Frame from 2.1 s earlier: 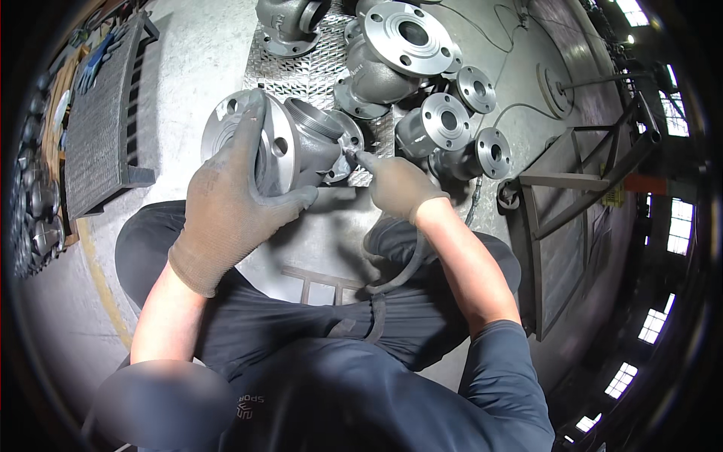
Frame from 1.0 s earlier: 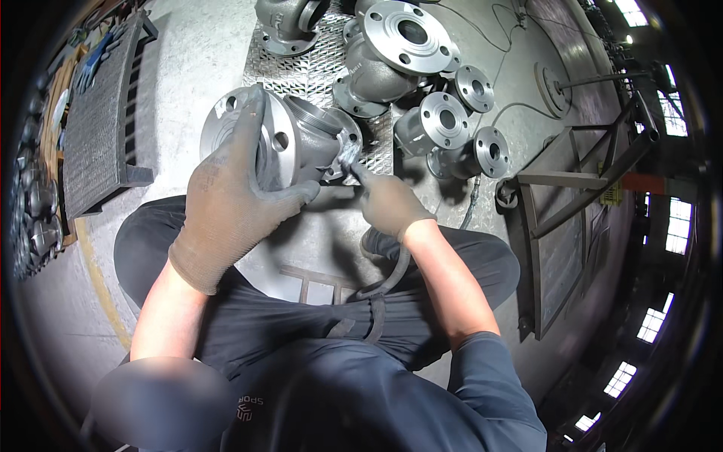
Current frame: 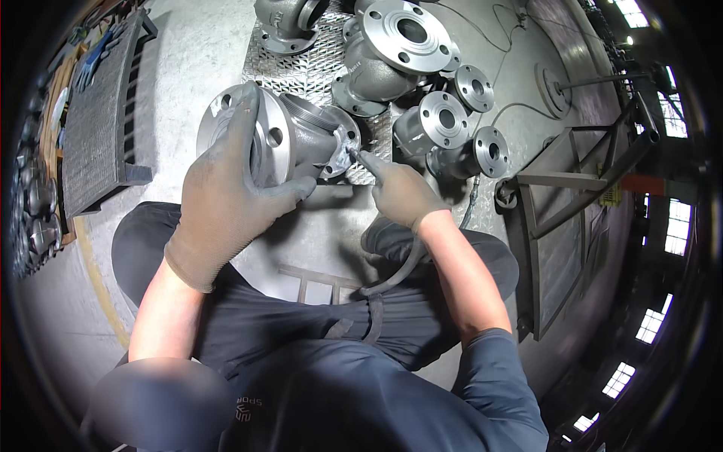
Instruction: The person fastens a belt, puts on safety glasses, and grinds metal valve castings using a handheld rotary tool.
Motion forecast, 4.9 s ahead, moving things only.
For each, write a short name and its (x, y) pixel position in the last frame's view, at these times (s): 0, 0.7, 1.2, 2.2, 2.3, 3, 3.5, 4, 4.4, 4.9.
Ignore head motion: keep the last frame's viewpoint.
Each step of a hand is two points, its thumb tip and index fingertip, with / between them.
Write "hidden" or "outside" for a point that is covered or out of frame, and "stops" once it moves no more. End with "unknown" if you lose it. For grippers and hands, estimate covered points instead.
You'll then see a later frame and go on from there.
gray flanged valve casting: (295, 136) (294, 135) (293, 135) (303, 144) (302, 148) (272, 160) (239, 177) stops
handheld rotary grinder with air hose: (380, 172) (377, 162) (381, 160) (370, 190) (377, 180) (363, 190) (325, 189) (319, 189) (330, 185) (330, 192)
left hand: (303, 183)/(249, 92) (302, 182)/(249, 93) (304, 183)/(249, 96) (261, 220)/(273, 114) (252, 219)/(269, 120) (214, 208)/(212, 114) (188, 236)/(163, 166) (187, 235)/(158, 171) (187, 233)/(162, 183) (187, 228)/(168, 178)
right hand: (377, 185)/(360, 157) (381, 174)/(360, 149) (384, 170)/(363, 142) (373, 197)/(350, 167) (376, 195)/(360, 160) (361, 201)/(349, 164) (330, 202)/(311, 165) (331, 203)/(308, 166) (330, 202)/(310, 166) (331, 209)/(311, 171)

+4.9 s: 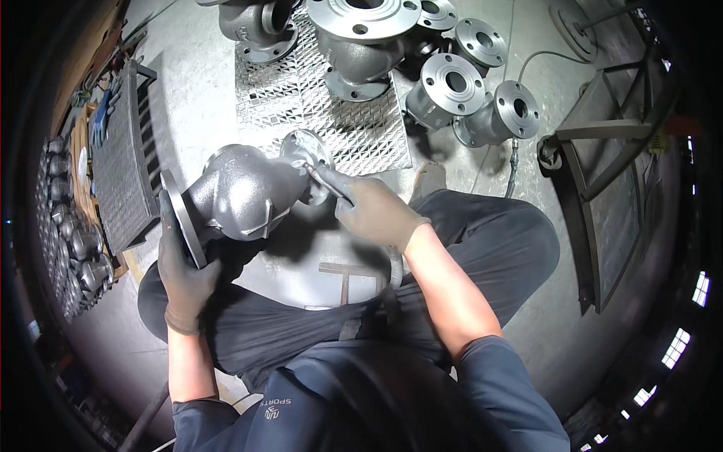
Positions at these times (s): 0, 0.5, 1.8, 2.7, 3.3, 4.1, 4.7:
handheld rotary grinder with air hose: (336, 190) (334, 190) (339, 192) (330, 200) (333, 196) (328, 198) (347, 179)
left hand: (205, 250)/(178, 210) (208, 252)/(176, 207) (211, 244)/(185, 204) (209, 239)/(177, 191) (209, 239)/(167, 185) (208, 238)/(168, 184) (236, 231)/(174, 170)
right hand: (339, 208)/(312, 172) (338, 206)/(312, 170) (342, 205)/(322, 163) (336, 215)/(322, 174) (338, 214)/(326, 173) (332, 217)/(322, 173) (349, 196)/(334, 163)

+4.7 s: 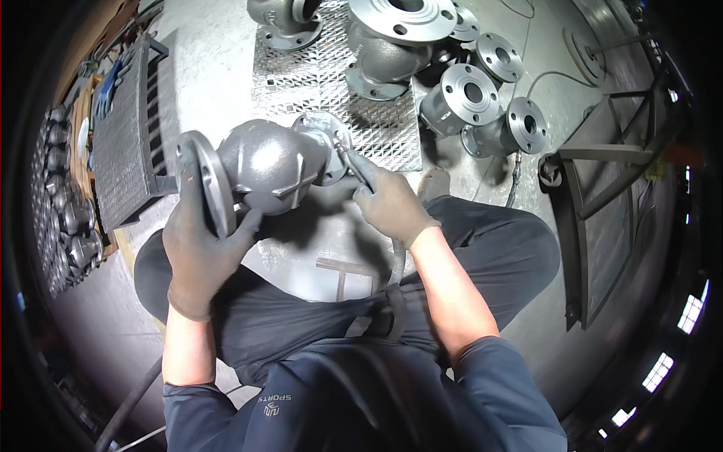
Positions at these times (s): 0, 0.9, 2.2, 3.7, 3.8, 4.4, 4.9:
handheld rotary grinder with air hose: (360, 174) (363, 173) (381, 152) (364, 177) (360, 176) (353, 178) (359, 181)
left hand: (247, 214)/(190, 144) (273, 220)/(204, 144) (275, 217)/(204, 138) (277, 211)/(206, 132) (276, 210)/(204, 134) (271, 200)/(197, 133) (277, 200)/(196, 136)
right hand: (361, 192)/(349, 157) (364, 185)/(352, 153) (392, 169)/(362, 153) (365, 188)/(352, 156) (362, 191)/(350, 159) (358, 187)/(345, 149) (355, 192)/(349, 157)

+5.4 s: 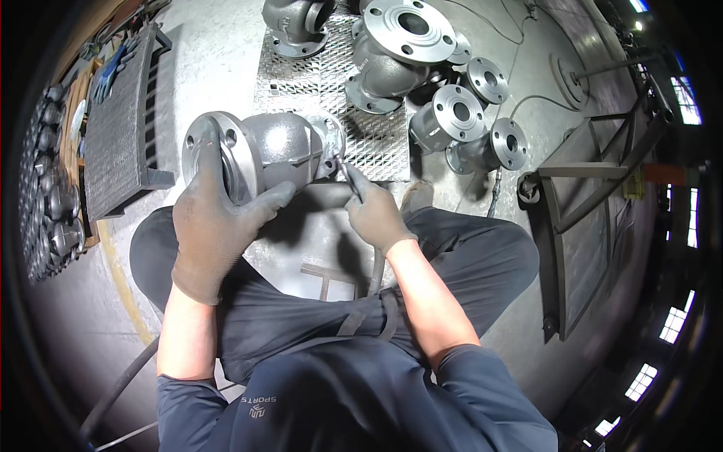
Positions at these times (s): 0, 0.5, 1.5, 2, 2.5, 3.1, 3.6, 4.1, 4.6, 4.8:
gray flanged valve casting: (277, 151) (275, 157) (272, 145) (259, 155) (259, 154) (262, 154) (263, 155) (270, 153) stops
handheld rotary grinder with air hose: (356, 188) (340, 189) (364, 171) (330, 178) (336, 176) (332, 186) (329, 192) (330, 189) (365, 175) (364, 181)
left hand: (282, 192)/(207, 119) (267, 217)/(217, 136) (235, 167)/(200, 99) (213, 192)/(183, 133) (213, 193)/(184, 134) (216, 192)/(186, 132) (221, 193)/(185, 131) (239, 190)/(194, 129) (257, 216)/(222, 126) (259, 214)/(223, 127)
right hand: (351, 199)/(345, 167) (344, 202)/(337, 171) (360, 188)/(361, 157) (336, 190)/(328, 157) (338, 191)/(331, 152) (332, 200)/(330, 163) (328, 206)/(332, 165) (325, 205)/(332, 165) (367, 186)/(361, 156) (366, 192)/(354, 164)

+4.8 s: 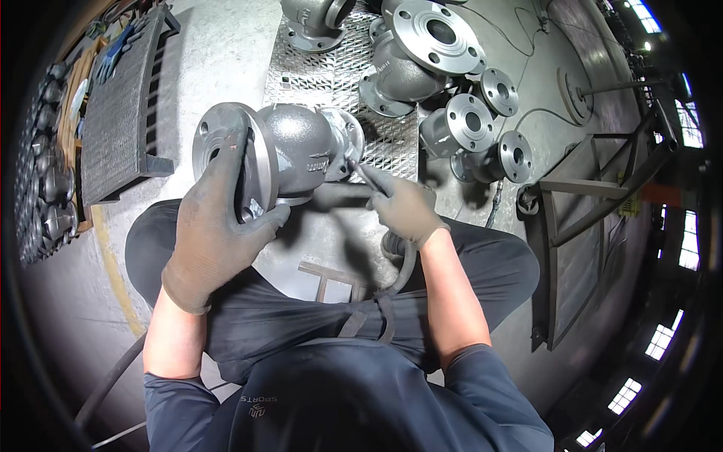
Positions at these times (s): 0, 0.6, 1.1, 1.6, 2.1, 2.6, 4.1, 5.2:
gray flanged valve casting: (289, 150) (292, 150) (295, 149) (293, 149) (294, 147) (294, 148) (294, 152) (268, 139)
handheld rotary grinder with air hose: (375, 184) (379, 180) (376, 176) (388, 179) (392, 178) (390, 180) (368, 185) (373, 181)
left hand: (272, 214)/(240, 119) (274, 212)/(243, 117) (271, 209)/(245, 114) (274, 208)/(247, 113) (274, 208)/(244, 116) (275, 208)/(246, 113) (251, 216)/(228, 126) (234, 168)/(186, 118)
right hand: (377, 196)/(367, 166) (382, 188)/(368, 161) (381, 188)/(359, 161) (393, 187)/(373, 162) (400, 190)/(377, 165) (394, 189)/(369, 170) (370, 199)/(355, 170) (373, 194)/(371, 159)

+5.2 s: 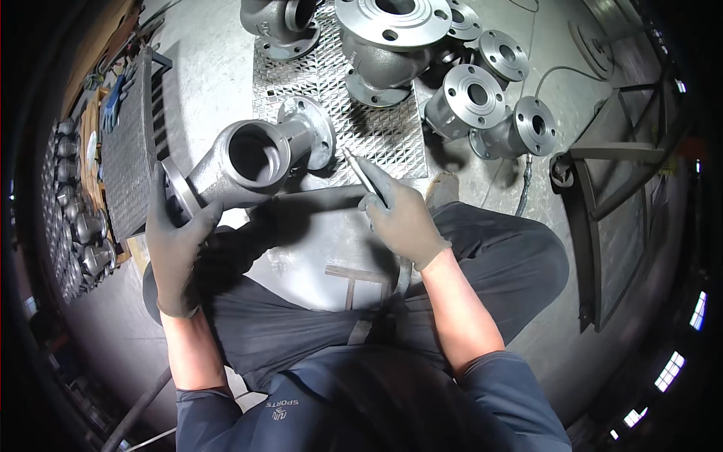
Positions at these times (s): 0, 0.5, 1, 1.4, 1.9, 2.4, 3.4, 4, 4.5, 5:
gray flanged valve casting: (246, 165) (250, 155) (259, 152) (292, 150) (309, 164) (328, 153) (291, 172) (294, 171) (280, 175) (277, 175)
handheld rotary grinder with air hose: (368, 183) (351, 174) (385, 184) (453, 179) (464, 183) (440, 147) (389, 153) (383, 153) (378, 182) (383, 186)
left hand: (214, 203)/(171, 164) (217, 181)/(179, 153) (224, 186)/(178, 130) (266, 133)/(294, 78) (363, 157)/(363, 156) (265, 125)/(241, 108) (259, 247)/(218, 172) (263, 245)/(221, 162) (274, 210)/(206, 145) (276, 208)/(214, 144)
right hand: (370, 197)/(364, 160) (354, 185)/(345, 155) (388, 199)/(378, 162) (450, 208)/(454, 166) (457, 207)/(465, 167) (423, 146)/(423, 141) (384, 148)/(377, 149) (377, 147)/(370, 142) (385, 197)/(378, 162) (389, 195)/(376, 170)

